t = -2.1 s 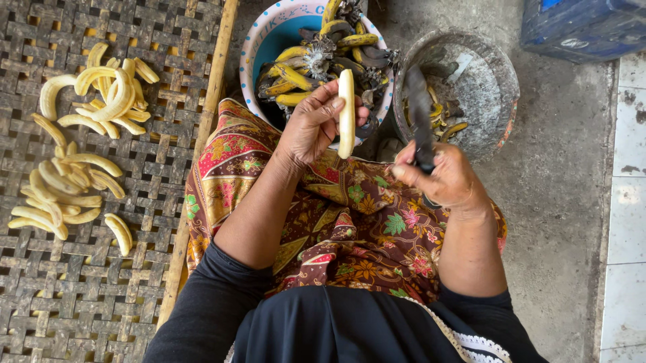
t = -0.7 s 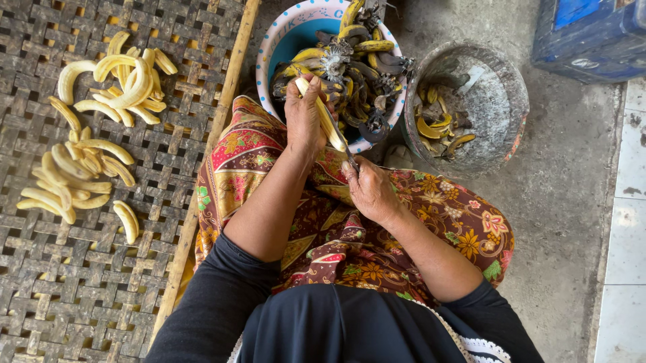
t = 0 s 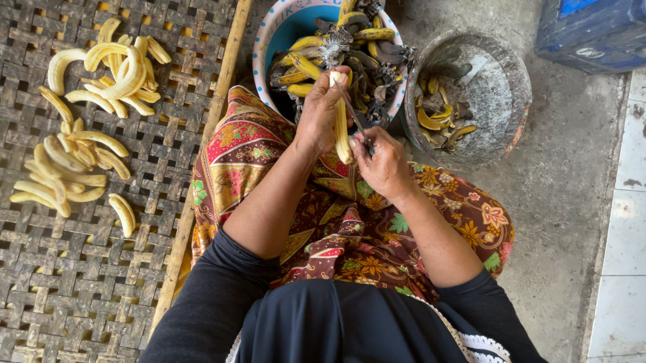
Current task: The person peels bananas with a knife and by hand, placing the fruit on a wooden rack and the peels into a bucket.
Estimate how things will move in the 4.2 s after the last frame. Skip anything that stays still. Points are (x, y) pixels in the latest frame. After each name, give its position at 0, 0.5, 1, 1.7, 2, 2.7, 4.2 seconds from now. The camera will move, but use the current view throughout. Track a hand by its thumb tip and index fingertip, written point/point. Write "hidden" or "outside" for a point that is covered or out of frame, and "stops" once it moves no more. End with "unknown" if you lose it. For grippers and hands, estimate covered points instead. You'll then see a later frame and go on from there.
black-handled knife: (359, 126) (344, 139) (344, 140) hidden hidden hidden hidden
peeled banana: (340, 119) (325, 108) (330, 111) (336, 116) (340, 117) (343, 120) (98, 16)
left hand: (342, 76)/(347, 71) (307, 72)/(315, 66) (311, 74)/(321, 73) (318, 80)/(327, 81) (323, 82)/(332, 83) (322, 82)/(335, 83) (229, 28)/(237, 23)
right hand: (352, 140)/(356, 140) (346, 165)/(349, 168) (344, 154)/(348, 158) (343, 143)/(339, 134) (340, 137)/(337, 121) (343, 133)/(336, 117) (331, 113)/(345, 102)

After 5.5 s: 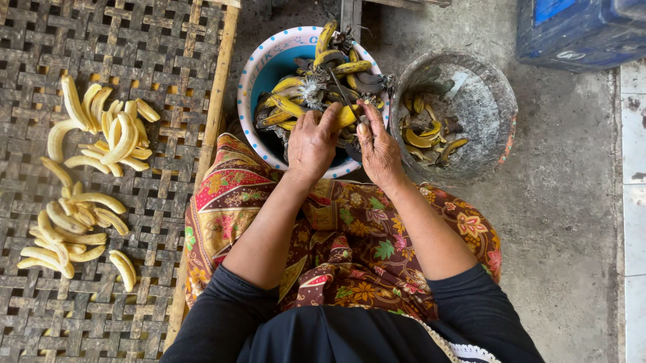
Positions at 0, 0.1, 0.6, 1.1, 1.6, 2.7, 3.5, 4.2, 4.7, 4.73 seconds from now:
black-handled knife: (348, 101) (350, 100) (369, 114) (392, 120) (484, 110) (379, 123) (380, 99) (417, 94) (359, 150) (356, 151)
ripe yellow banana: (343, 117) (344, 116) (344, 117) (341, 114) (289, 95) (338, 120) (325, 111) (310, 116) (309, 121) (308, 121)
banana peel strip: hidden hidden hidden (369, 121) (452, 121) hidden hidden hidden hidden hidden
wide banana peel: hidden hidden hidden hidden hidden hidden (344, 105) (364, 89) (449, 145) (449, 145)
left hand: (336, 130)/(337, 104) (335, 129)/(338, 104) (335, 128)/(343, 105) (354, 128)/(347, 100) (279, 91)/(272, 72) (330, 114)/(336, 103) (348, 133)/(344, 112) (334, 134)/(324, 101) (310, 114)/(322, 106) (309, 114)/(322, 106)
right hand: (361, 125)/(364, 101) (361, 125)/(366, 102) (375, 117)/(364, 107) (403, 118)/(388, 129) (481, 108)/(487, 109) (362, 133)/(357, 130) (364, 115)/(361, 121) (396, 108)/(391, 113) (352, 151)/(359, 151) (350, 152)/(356, 151)

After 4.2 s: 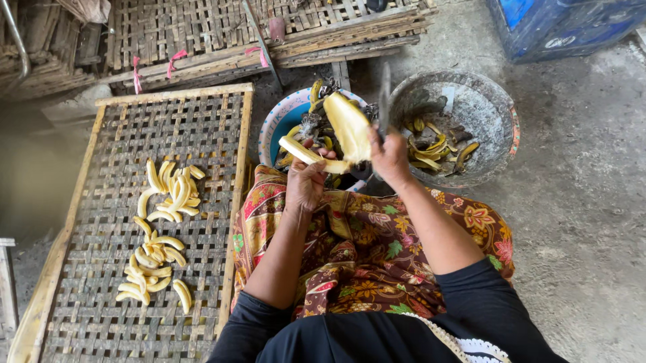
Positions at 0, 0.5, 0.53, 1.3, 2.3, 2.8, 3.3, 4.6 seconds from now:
black-handled knife: (384, 116) (346, 171) (343, 172) (421, 130) (371, 169) (322, 188) (322, 179) (319, 200)
ripe yellow banana: (311, 157) (309, 161) (308, 162) (337, 175) (310, 166) (304, 169) (300, 166) (309, 169)
wide banana peel: (349, 126) (441, 152) stops
left hand: (322, 163)/(311, 141) (299, 152)/(310, 145) (299, 152)/(310, 145) (305, 154)/(342, 152) (271, 153)/(309, 141) (288, 152)/(305, 148) (280, 152)/(301, 147) (277, 151)/(313, 149)
right hand: (369, 131)/(369, 137) (339, 173)/(347, 172) (337, 174)/(343, 172) (410, 122)/(409, 120) (367, 200)/(373, 200) (325, 194)/(332, 192) (335, 190)/(333, 169) (335, 204)/(318, 183)

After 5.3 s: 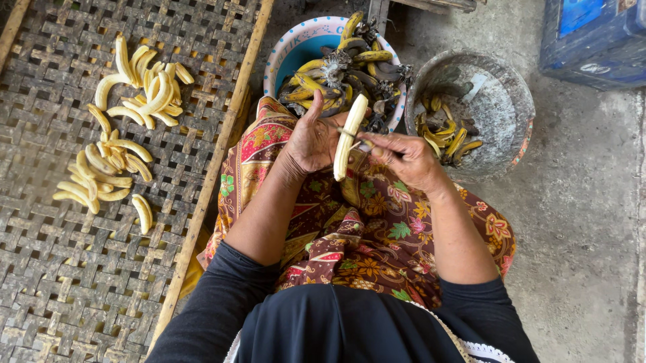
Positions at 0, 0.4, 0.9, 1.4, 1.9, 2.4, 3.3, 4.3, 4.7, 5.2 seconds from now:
black-handled knife: (367, 142) (495, 93) (539, 115) (557, 106) (388, 133) (384, 132) (363, 145) (346, 153) hidden hidden
ripe yellow banana: (348, 136) (345, 136) (350, 136) (356, 139) (368, 126) (365, 125) (328, 120) (333, 126) (340, 130) (337, 140)
left hand: (313, 91)/(367, 113) (321, 95)/(368, 111) (335, 101)/(369, 109) (355, 123)/(372, 114) (373, 139)/(372, 116) (372, 137)/(368, 115) (316, 95)/(327, 91) (324, 102)/(331, 100) (333, 107)/(337, 105) (315, 103)/(324, 106)
right hand: (373, 153)/(366, 137) (492, 100)/(483, 87) (540, 109)/(540, 102) (548, 101)/(576, 93) (392, 136)/(387, 111) (388, 139)/(383, 117) (363, 168)/(361, 172) (348, 162)/(349, 150) stops

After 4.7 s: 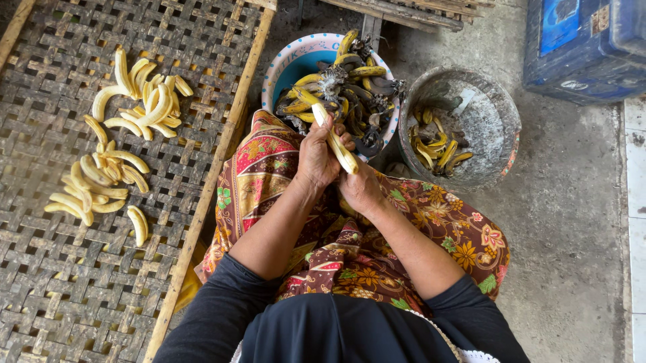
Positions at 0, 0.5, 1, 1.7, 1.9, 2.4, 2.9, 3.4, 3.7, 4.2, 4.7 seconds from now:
black-handled knife: hidden hidden hidden hidden hidden hidden (368, 104) (375, 108) (372, 102) (395, 120) (482, 106)
ripe yellow banana: (334, 139) (331, 148) (342, 160) (260, 117) (135, 80) (124, 65) stops
dark-tipped ripe banana: hidden hidden hidden hidden hidden (320, 116) (330, 130) (358, 124) (363, 125) (363, 125) (320, 106)
left hand: (328, 117)/(332, 115) (310, 113)/(319, 115) (315, 121)/(332, 122) (234, 106)/(242, 100) (155, 98)/(161, 95) (255, 90)/(261, 93) (346, 124)/(342, 114) (363, 137)/(359, 117) (359, 131)/(361, 109) (374, 134)/(371, 108) (310, 90)/(307, 77)
right hand: (343, 165)/(340, 157) (338, 167)/(339, 160) (337, 156)/(333, 147) (361, 112)/(367, 119) (341, 122)/(343, 115) (326, 129)/(334, 127) (375, 123)/(368, 113) (372, 130)/(376, 111) (377, 123)/(379, 112) (402, 114)/(387, 123) (469, 124)/(495, 121)

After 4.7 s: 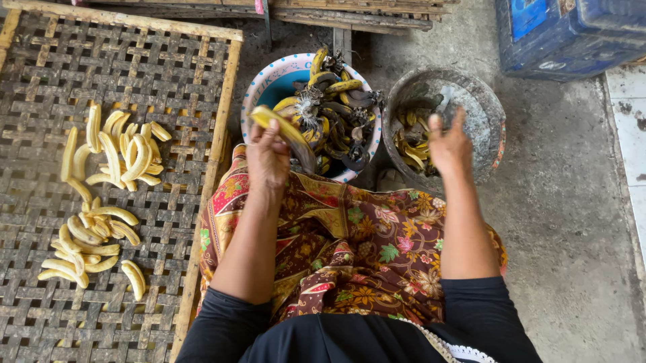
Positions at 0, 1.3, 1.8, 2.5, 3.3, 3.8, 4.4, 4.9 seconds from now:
black-handled knife: (445, 106) (352, 137) (343, 131) (343, 136) (339, 145) (390, 149) (321, 168) (397, 123)
dark-tipped ripe banana: (286, 134) (324, 144) (311, 139) (295, 138) (301, 146) (303, 158) (307, 165) (316, 171)
wide banana peel: hidden hidden hidden hidden (311, 134) (351, 121) (431, 157) (431, 157)
left hand: (273, 122)/(268, 109) (338, 153)/(331, 141) (313, 142)/(307, 130) (297, 140)/(285, 126) (302, 146)/(299, 129) (303, 150)/(307, 137) (286, 129)/(318, 147) (294, 131)/(328, 157)
right hand: (436, 125)/(461, 117) (343, 149)/(346, 151) (340, 158)/(343, 150) (354, 153)/(351, 133) (343, 142)/(337, 139) (390, 123)/(387, 119) (312, 177)/(319, 168) (357, 143)/(360, 143)

